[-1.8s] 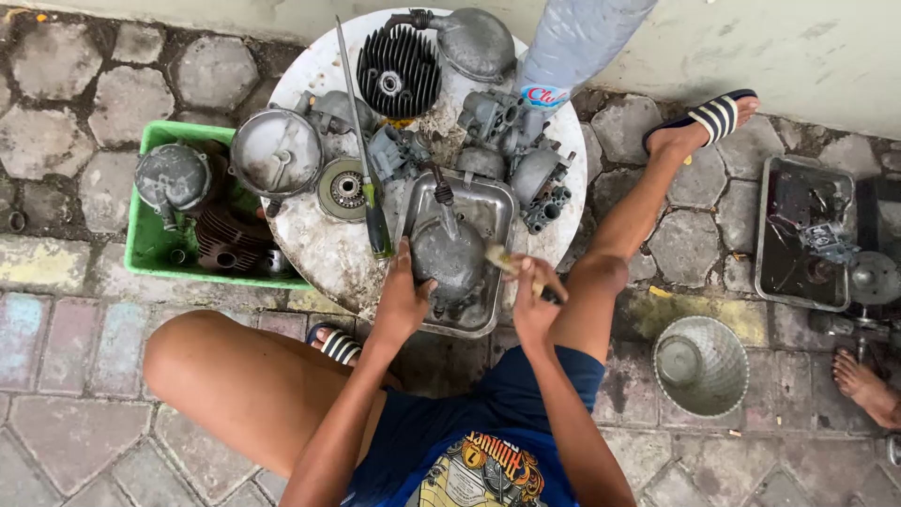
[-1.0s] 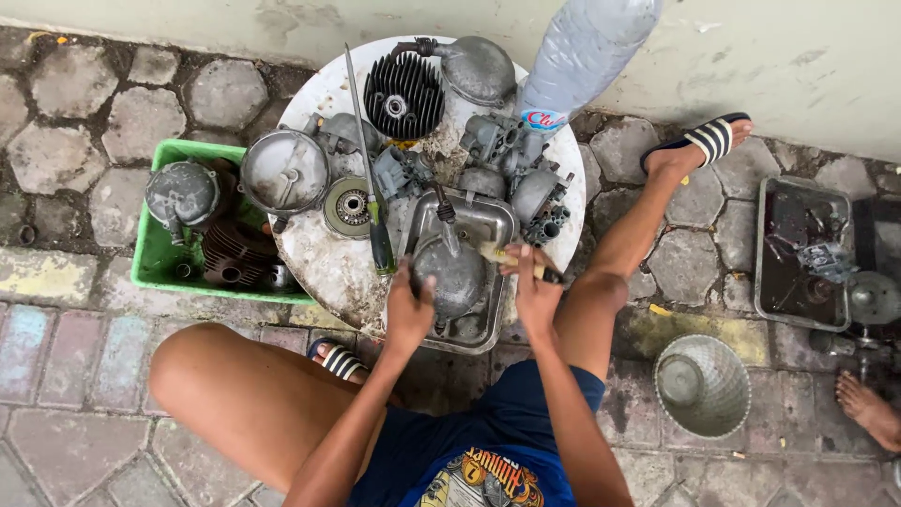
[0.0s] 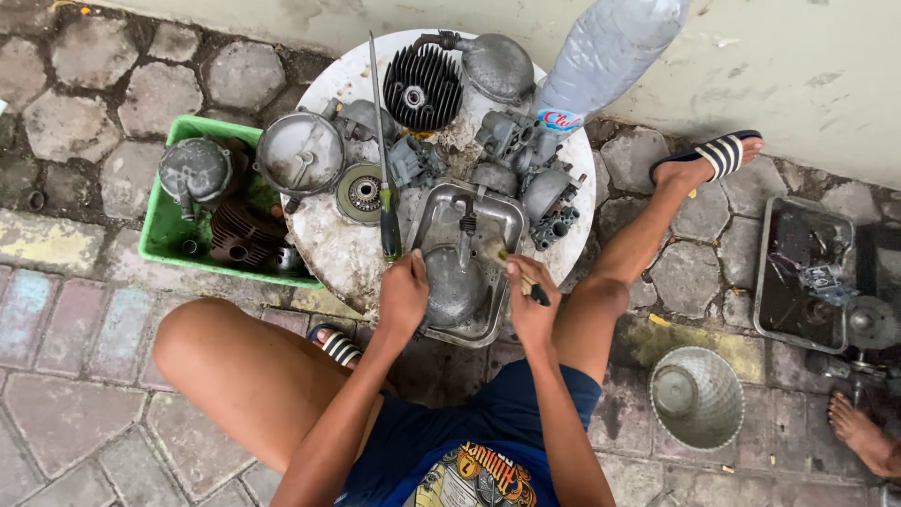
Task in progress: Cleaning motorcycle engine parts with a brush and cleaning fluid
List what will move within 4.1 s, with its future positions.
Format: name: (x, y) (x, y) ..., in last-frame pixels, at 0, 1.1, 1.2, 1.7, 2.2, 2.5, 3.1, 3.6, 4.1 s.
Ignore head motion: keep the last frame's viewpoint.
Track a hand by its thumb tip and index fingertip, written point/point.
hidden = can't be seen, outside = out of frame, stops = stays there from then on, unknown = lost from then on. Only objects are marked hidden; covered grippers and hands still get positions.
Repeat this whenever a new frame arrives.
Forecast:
wooden-handled paintbrush with black tip: (520, 275) (486, 268) (495, 257) (503, 251) (518, 268) (516, 273) (515, 267) (519, 271) (509, 269)
left hand: (419, 257)/(428, 273) (425, 271)/(412, 257) stops
right hand: (516, 266)/(511, 258) (475, 257)/(462, 254) (489, 250)/(481, 247) (515, 243)/(500, 246) (525, 253)/(504, 261) stops

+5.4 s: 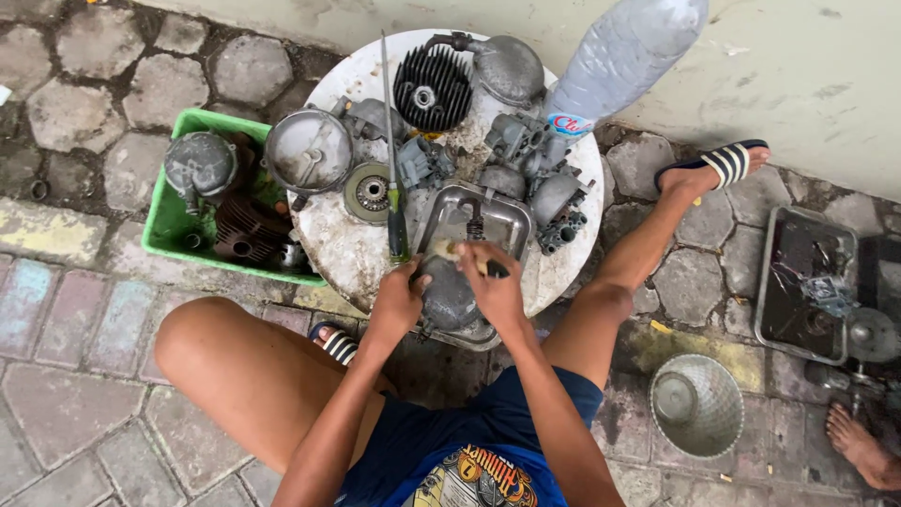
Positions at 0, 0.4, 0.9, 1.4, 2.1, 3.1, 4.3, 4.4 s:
wooden-handled paintbrush with black tip: (472, 259) (454, 264) (432, 307) (455, 334) (521, 335) (483, 288) (535, 281) (522, 297)
left hand: (427, 273)/(419, 258) (416, 280)/(415, 271) (404, 284)/(407, 276) (415, 288)/(412, 282) (415, 289)/(407, 282) (426, 280)/(413, 273) (414, 283)/(413, 271) (412, 282)/(412, 271)
right hand: (462, 251)/(456, 254) (445, 259)/(442, 261) (426, 299)/(415, 298) (451, 329)/(440, 323) (522, 316)/(507, 328) (480, 280)/(471, 283) (536, 267)/(524, 272) (524, 283)/(510, 294)

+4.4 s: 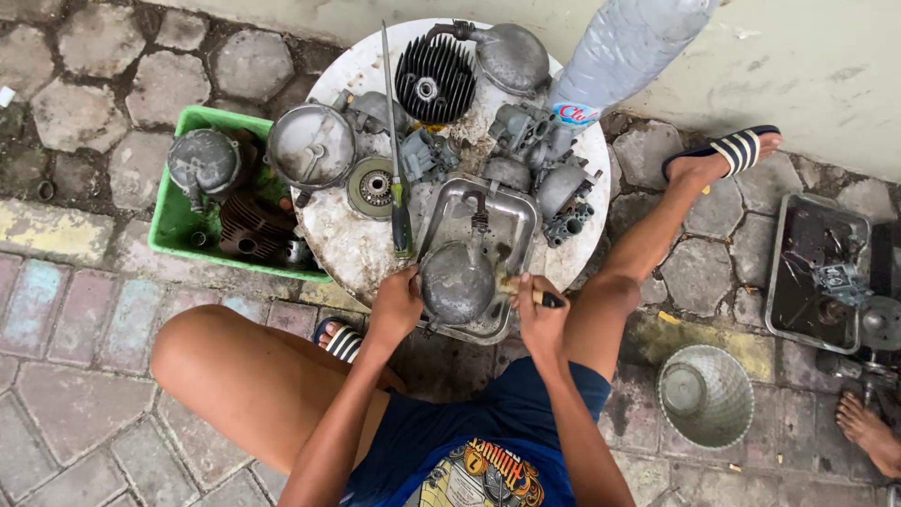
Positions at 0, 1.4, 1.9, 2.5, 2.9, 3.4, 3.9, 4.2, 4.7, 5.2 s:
wooden-handled paintbrush with black tip: (527, 290) (530, 301) (530, 283) (491, 280) (519, 270) (526, 285) (500, 269) (482, 263) (457, 249) (459, 255)
left hand: (416, 276)/(416, 264) (416, 275)/(412, 266) (416, 275)/(413, 265) (438, 277)/(420, 268) (437, 277)/(417, 268) (436, 279)/(418, 269) (439, 279)/(420, 267) (437, 279)/(416, 268) (444, 288)/(417, 267) (442, 290)/(416, 269)
right hand: (529, 275)/(515, 287) (528, 295)/(521, 290) (536, 275)/(518, 271) (494, 270)/(485, 270) (524, 261)/(512, 257) (529, 274)/(510, 273) (498, 255)/(483, 254) (483, 249)/(471, 254) (455, 233)/(450, 248) (452, 242)/(450, 261)

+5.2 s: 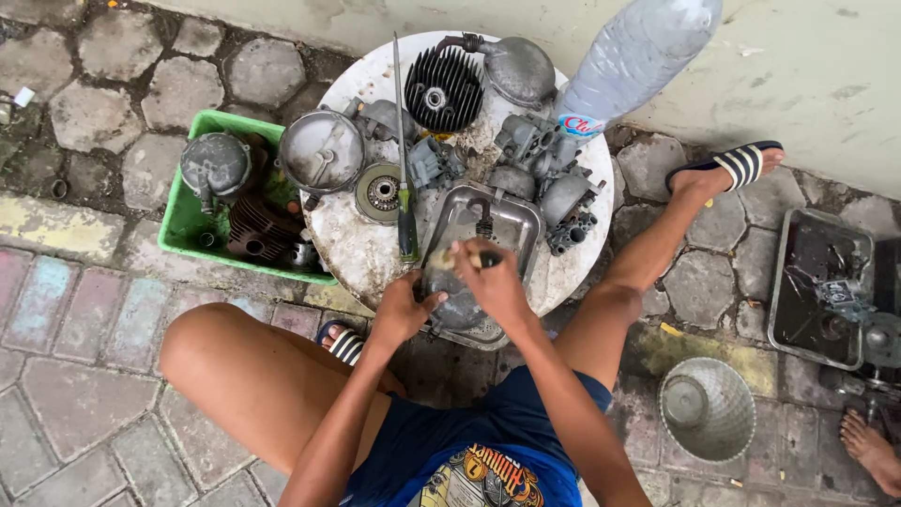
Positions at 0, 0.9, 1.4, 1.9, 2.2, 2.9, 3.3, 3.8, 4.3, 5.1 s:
wooden-handled paintbrush with black tip: (465, 259) (532, 287) (529, 311) (505, 354) (505, 349) (535, 321) (548, 315) (546, 314) (559, 284) (542, 239)
round grey metal engine cover with pipe: (456, 292) (458, 288) (459, 288) (460, 290) (461, 288) (457, 287) (461, 287) (472, 288) (471, 287) (479, 286)
left hand: (447, 294)/(422, 273) (448, 295)/(422, 269) (445, 293)/(421, 272) (439, 292)/(419, 273) (435, 281)/(423, 270) (437, 274)/(432, 274) (435, 278)/(431, 277) (507, 302)/(496, 291) (508, 317)/(504, 293) (446, 298)/(434, 287)
right hand: (458, 246)/(456, 265) (527, 277)/(521, 279) (535, 304)/(520, 303) (485, 342)/(478, 347) (497, 342)/(490, 353) (549, 313)/(526, 318) (559, 303)/(537, 307) (556, 303)/(535, 304) (571, 284)/(555, 277) (532, 241)/(524, 234)

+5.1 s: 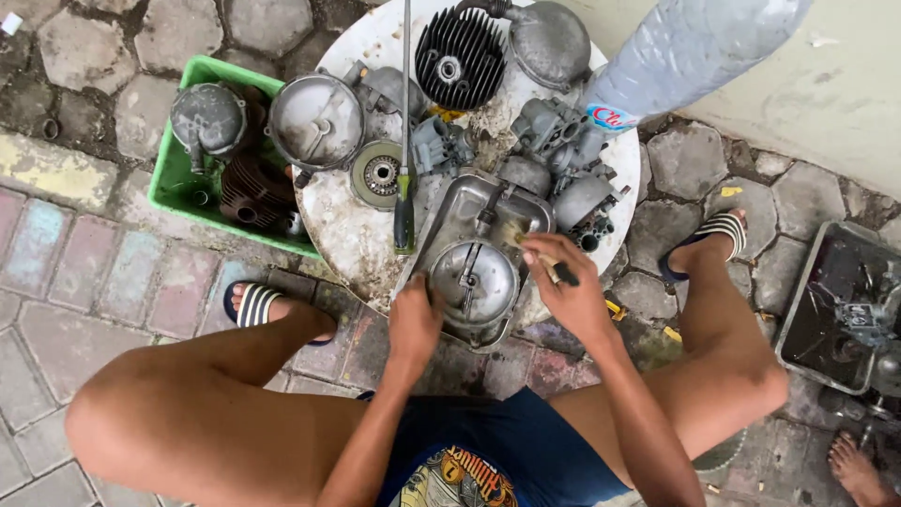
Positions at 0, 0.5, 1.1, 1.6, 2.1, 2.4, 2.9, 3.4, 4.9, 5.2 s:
wooden-handled paintbrush with black tip: (541, 253) (530, 258) (459, 299) (468, 289) (467, 294) (460, 291) (543, 252) (518, 274) (489, 281) (489, 292)
left hand: (435, 295)/(425, 280) (421, 285)/(415, 272) (421, 293)/(420, 282) (420, 296)/(417, 277) (419, 297)/(419, 275) (417, 299)/(416, 274) (418, 292)/(412, 272) (423, 291)/(415, 270) stops
right hand: (529, 254)/(520, 245) (520, 259)/(510, 250) (457, 311)/(443, 293) (465, 300)/(454, 280) (453, 294)/(442, 285) (446, 293)/(438, 285) (526, 245)/(521, 240) (507, 274)/(503, 271) (483, 282)/(474, 279) (482, 301)/(479, 299)

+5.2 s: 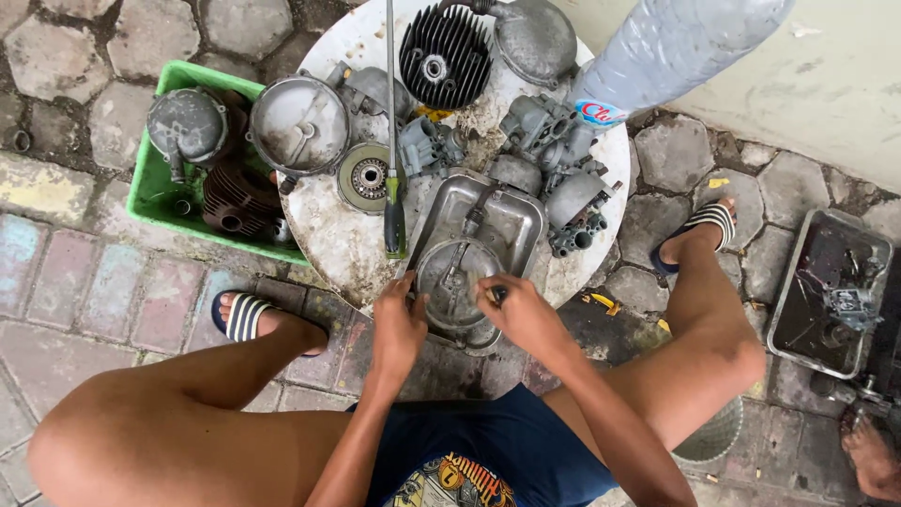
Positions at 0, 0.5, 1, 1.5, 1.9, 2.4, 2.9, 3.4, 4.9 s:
wooden-handled paintbrush with black tip: (486, 292) (542, 254) (540, 252) (509, 280) (503, 276) (483, 293) (514, 266) (486, 291) (488, 286)
left hand: (420, 293)/(412, 269) (423, 292)/(412, 271) (424, 288)/(408, 269) (421, 286)/(405, 267) (419, 282)/(410, 265) (418, 269)/(422, 248) stops
right hand: (479, 302)/(476, 299) (533, 242)/(524, 244) (523, 251)/(519, 253) (496, 278)/(491, 277) (488, 280)/(486, 287) (478, 289)/(474, 292) (492, 270)/(488, 282) (479, 280)/(471, 287) (481, 287)/(475, 291)

